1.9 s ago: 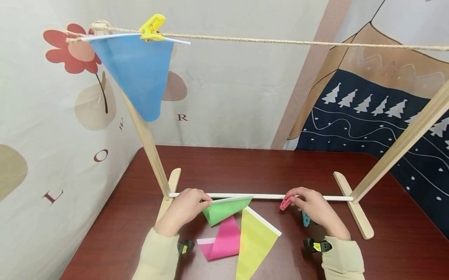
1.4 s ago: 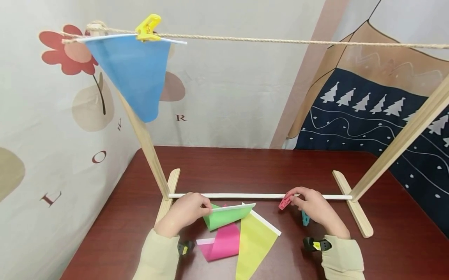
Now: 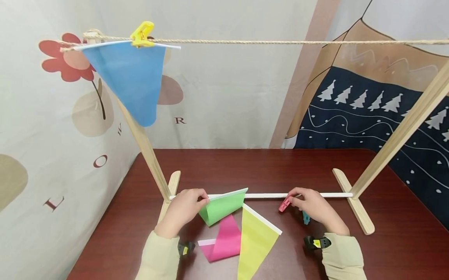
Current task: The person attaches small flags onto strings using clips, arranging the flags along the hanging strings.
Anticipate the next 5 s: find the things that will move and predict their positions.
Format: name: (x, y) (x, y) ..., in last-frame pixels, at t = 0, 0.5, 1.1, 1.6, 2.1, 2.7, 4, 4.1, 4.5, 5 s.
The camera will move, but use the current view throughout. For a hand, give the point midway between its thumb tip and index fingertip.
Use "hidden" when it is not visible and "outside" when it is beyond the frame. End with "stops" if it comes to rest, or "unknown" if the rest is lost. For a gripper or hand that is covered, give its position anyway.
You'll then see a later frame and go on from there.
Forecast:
green triangular flag: (222, 206) (218, 192) (207, 182) (201, 173) (206, 179) (215, 181) (217, 175) (216, 174) (209, 164) (206, 156)
red clothespin: (285, 205) (286, 202) (288, 187) (291, 180) (300, 180) (302, 173) (277, 162) (276, 163) (276, 159) (275, 150)
left hand: (201, 202) (196, 188) (182, 177) (173, 175) (177, 179) (183, 180) (187, 170) (185, 169) (177, 158) (172, 144)
right hand: (283, 199) (284, 198) (287, 185) (290, 180) (294, 180) (299, 174) (277, 164) (276, 163) (274, 160) (274, 149)

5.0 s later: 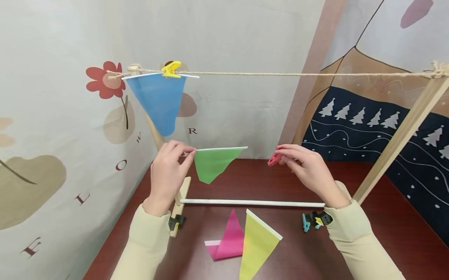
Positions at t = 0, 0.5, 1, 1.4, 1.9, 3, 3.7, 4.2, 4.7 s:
green triangular flag: (215, 162) (209, 152) (190, 144) (186, 138) (195, 129) (207, 117) (218, 113) (219, 109) (226, 107)
red clothespin: (274, 159) (274, 145) (272, 143) (276, 134) (277, 127) (262, 110) (259, 96) (256, 87) (255, 75)
left hand: (187, 151) (180, 141) (158, 130) (153, 122) (162, 111) (179, 95) (194, 93) (195, 86) (195, 85)
right hand: (274, 158) (273, 151) (273, 147) (277, 142) (278, 133) (264, 114) (261, 100) (257, 91) (259, 76)

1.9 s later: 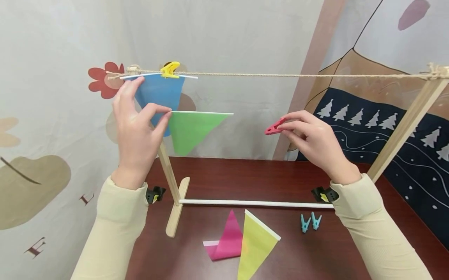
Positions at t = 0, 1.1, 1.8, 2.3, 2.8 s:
green triangular flag: (194, 129) (205, 117) (216, 113) (217, 109) (224, 107)
red clothespin: (275, 128) (260, 111) (256, 96) (253, 88) (253, 76)
left hand: (161, 111) (178, 95) (193, 94) (193, 87) (193, 85)
right hand: (276, 133) (261, 114) (258, 101) (255, 91) (256, 77)

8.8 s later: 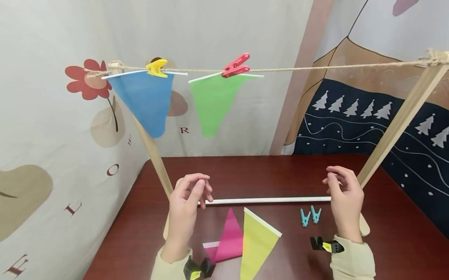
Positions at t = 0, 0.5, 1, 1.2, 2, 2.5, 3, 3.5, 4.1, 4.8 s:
left hand: (200, 180) (185, 176) (189, 178) (187, 178) (187, 176) (191, 186) (194, 186) (204, 191) (216, 203) (234, 210)
right hand: (324, 171) (333, 184) (333, 191) (332, 192) (317, 201) (311, 203) (310, 204) (310, 205) (310, 208) (309, 209)

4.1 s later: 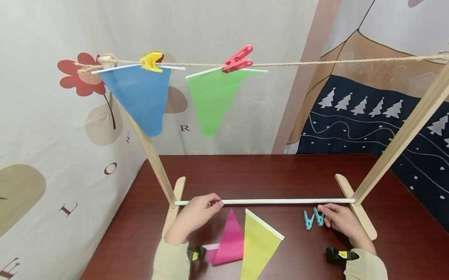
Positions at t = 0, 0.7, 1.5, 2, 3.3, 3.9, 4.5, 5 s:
yellow triangular flag: (259, 243) (259, 243) (259, 243) (260, 246) (260, 251) (264, 252) (268, 254) (274, 249)
teal clothespin: (319, 218) (319, 218) (319, 218) (319, 218) (314, 215) (318, 217) (316, 210) (316, 205)
left hand: (216, 205) (235, 212) (245, 222) (243, 227) (239, 227) (242, 230) (244, 233) (247, 227)
right hand: (314, 210) (313, 211) (315, 207) (314, 208) (312, 211) (314, 213) (314, 205) (317, 201)

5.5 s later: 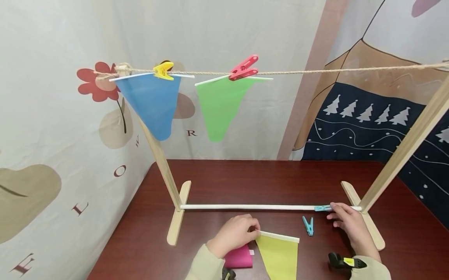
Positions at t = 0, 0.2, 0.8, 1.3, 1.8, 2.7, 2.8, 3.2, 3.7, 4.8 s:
yellow triangular flag: (280, 257) (280, 257) (280, 258) (278, 258) (277, 257) (267, 248) (266, 247) (263, 247) (261, 248) (259, 246)
teal clothespin: (323, 208) (321, 208) (314, 214) (312, 214) stops
left hand: (252, 235) (253, 235) (253, 236) (252, 233) (250, 231) (241, 222) (240, 221) (239, 221) (237, 223) (234, 221)
right hand: (324, 205) (323, 206) (316, 214) stops

